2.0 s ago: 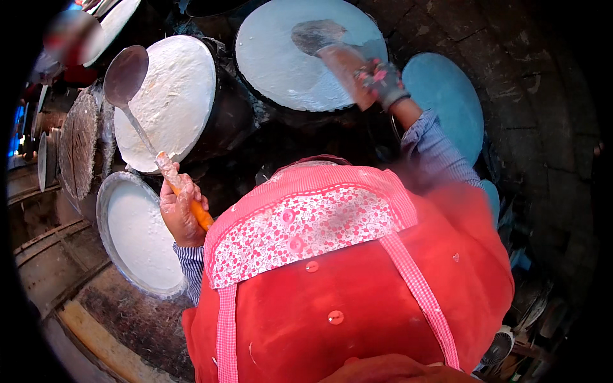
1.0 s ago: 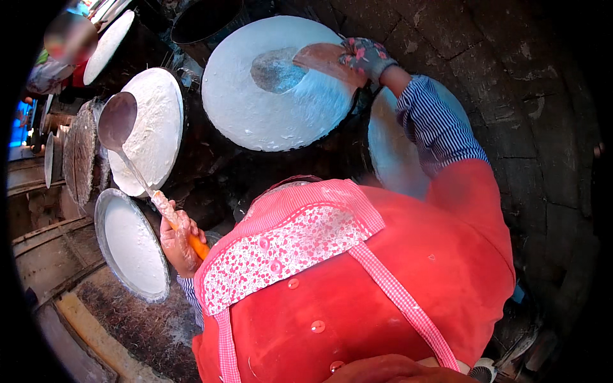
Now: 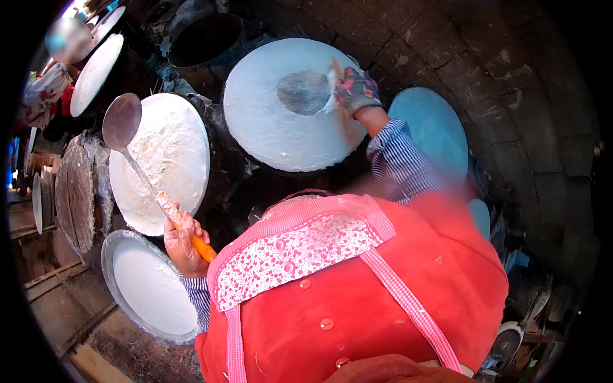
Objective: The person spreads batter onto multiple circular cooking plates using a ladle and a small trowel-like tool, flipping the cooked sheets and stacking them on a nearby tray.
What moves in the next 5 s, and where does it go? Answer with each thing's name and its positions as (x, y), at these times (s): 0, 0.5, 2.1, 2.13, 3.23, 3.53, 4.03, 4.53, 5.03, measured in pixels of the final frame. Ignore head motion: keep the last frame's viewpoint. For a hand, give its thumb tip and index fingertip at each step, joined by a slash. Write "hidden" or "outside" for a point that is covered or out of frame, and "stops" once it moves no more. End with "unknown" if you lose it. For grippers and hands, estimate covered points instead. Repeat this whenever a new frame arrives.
metal ladle with orange handle: (152, 188) (143, 177) (155, 250) (156, 254) (151, 238) (139, 205) (140, 175) (137, 175) (144, 183)
half-round wooden batter spreader: (339, 94) (292, 76) (269, 110) (271, 112) (301, 45) (276, 91) (272, 89) (311, 85) (255, 82)
left hand: (188, 220)/(176, 202) (169, 200)/(162, 188) (197, 271)/(181, 256) (199, 273)/(183, 257) (195, 263)/(179, 245) (172, 230)/(161, 214) (168, 202)/(159, 189) (165, 199)/(156, 186) (170, 208)/(161, 195)
right hand: (336, 82)/(343, 78) (298, 77)/(306, 68) (291, 104)/(282, 99) (295, 108)/(286, 102) (309, 53)/(313, 46) (298, 92)/(298, 84) (277, 89)/(284, 83) (312, 80)/(321, 75) (267, 84)/(266, 76)

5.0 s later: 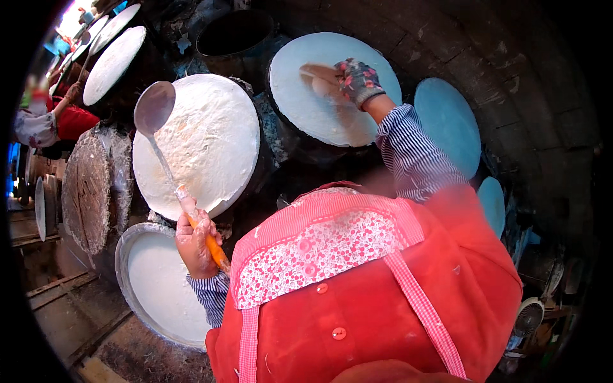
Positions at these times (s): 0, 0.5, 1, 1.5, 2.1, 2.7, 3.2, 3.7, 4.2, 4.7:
metal ladle with orange handle: (174, 183) (269, 143) (284, 121) (238, 186) (230, 318) (216, 309) (212, 310) (215, 305) (211, 297) (208, 296)
half-round wooden batter spreader: (324, 78) (337, 121) (294, 31) (324, 101) (257, 189) (227, 318) (219, 304) (220, 299) (217, 290) (216, 290)
round cooked sheet with golden patch: (196, 146) (196, 146) (196, 146) (196, 146) (196, 146) (196, 146) (196, 146) (177, 151) (138, 329) (499, 266)
left hand: (207, 220)/(195, 199) (276, 191)/(269, 169) (289, 151)/(292, 143) (251, 247)/(258, 212) (240, 325)/(237, 309) (230, 318)/(232, 307) (223, 317)/(228, 304) (225, 311)/(228, 299) (220, 305)/(228, 295) (209, 297)/(222, 300)
right hand: (338, 83)/(337, 73) (340, 121)/(348, 119) (318, 46)/(318, 32) (332, 90)/(329, 81) (278, 184)/(276, 187) (242, 302)/(226, 305) (193, 78)/(191, 67) (189, 82)/(192, 73) (112, 118)/(120, 106) (549, 205)/(553, 197)

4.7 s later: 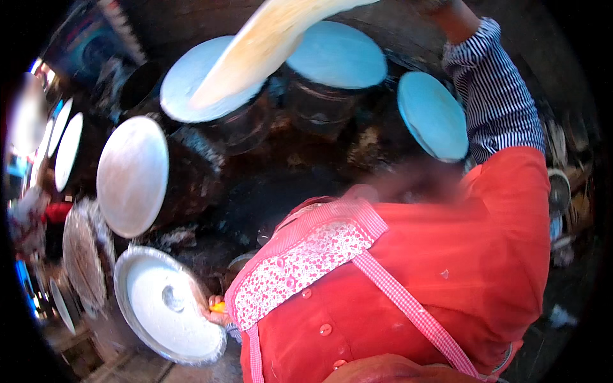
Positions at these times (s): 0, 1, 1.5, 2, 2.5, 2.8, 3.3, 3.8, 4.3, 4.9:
metal ladle with orange handle: (196, 305) (195, 295) (194, 289) hidden hidden hidden (200, 304) (212, 308) (198, 316) (194, 305)
half-round wooden batter spreader: (202, 298) (200, 285) (199, 278) hidden hidden hidden (198, 282) (206, 298) (181, 244) (189, 251)
round cooked sheet with golden patch: (273, 38) (508, 193) (512, 182) (512, 182) hidden hidden hidden hidden hidden hidden
round pale cooked sheet: (433, 116) (433, 116) (438, 115) (493, 124) (493, 205) (493, 205) (503, 203) hidden hidden hidden
left hand: (199, 307)/(211, 306) (143, 210)/(154, 216) (148, 224)/(158, 227) (166, 196)/(175, 200) (184, 179)/(192, 184) (189, 179)/(197, 183) (196, 299)/(199, 292) (214, 304)/(215, 300) (225, 323)/(214, 330) (218, 319)/(216, 321)
right hand: outside (492, 206)/(500, 200) (410, 128)/(412, 126) (527, 138)/(526, 138) (500, 242)/(502, 242) (502, 239)/(502, 239) (435, 149)/(433, 138) (228, 295)/(218, 299) (187, 234)/(180, 233) (187, 240)/(181, 240)

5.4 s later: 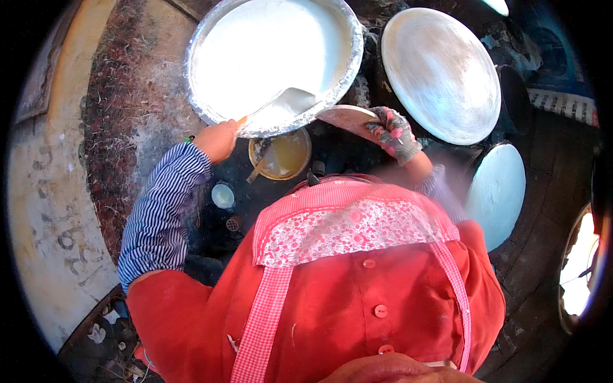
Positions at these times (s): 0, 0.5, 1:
metal ladle with orange handle: (259, 110) (268, 131) (234, 107)
half-round wooden batter spreader: (351, 121) (302, 114) (277, 20)
left hand: (237, 139)/(235, 131) (262, 139)/(268, 145) (221, 122)/(246, 120)
right hand: (370, 127)/(368, 113) (322, 97)/(321, 93) (319, 3)/outside

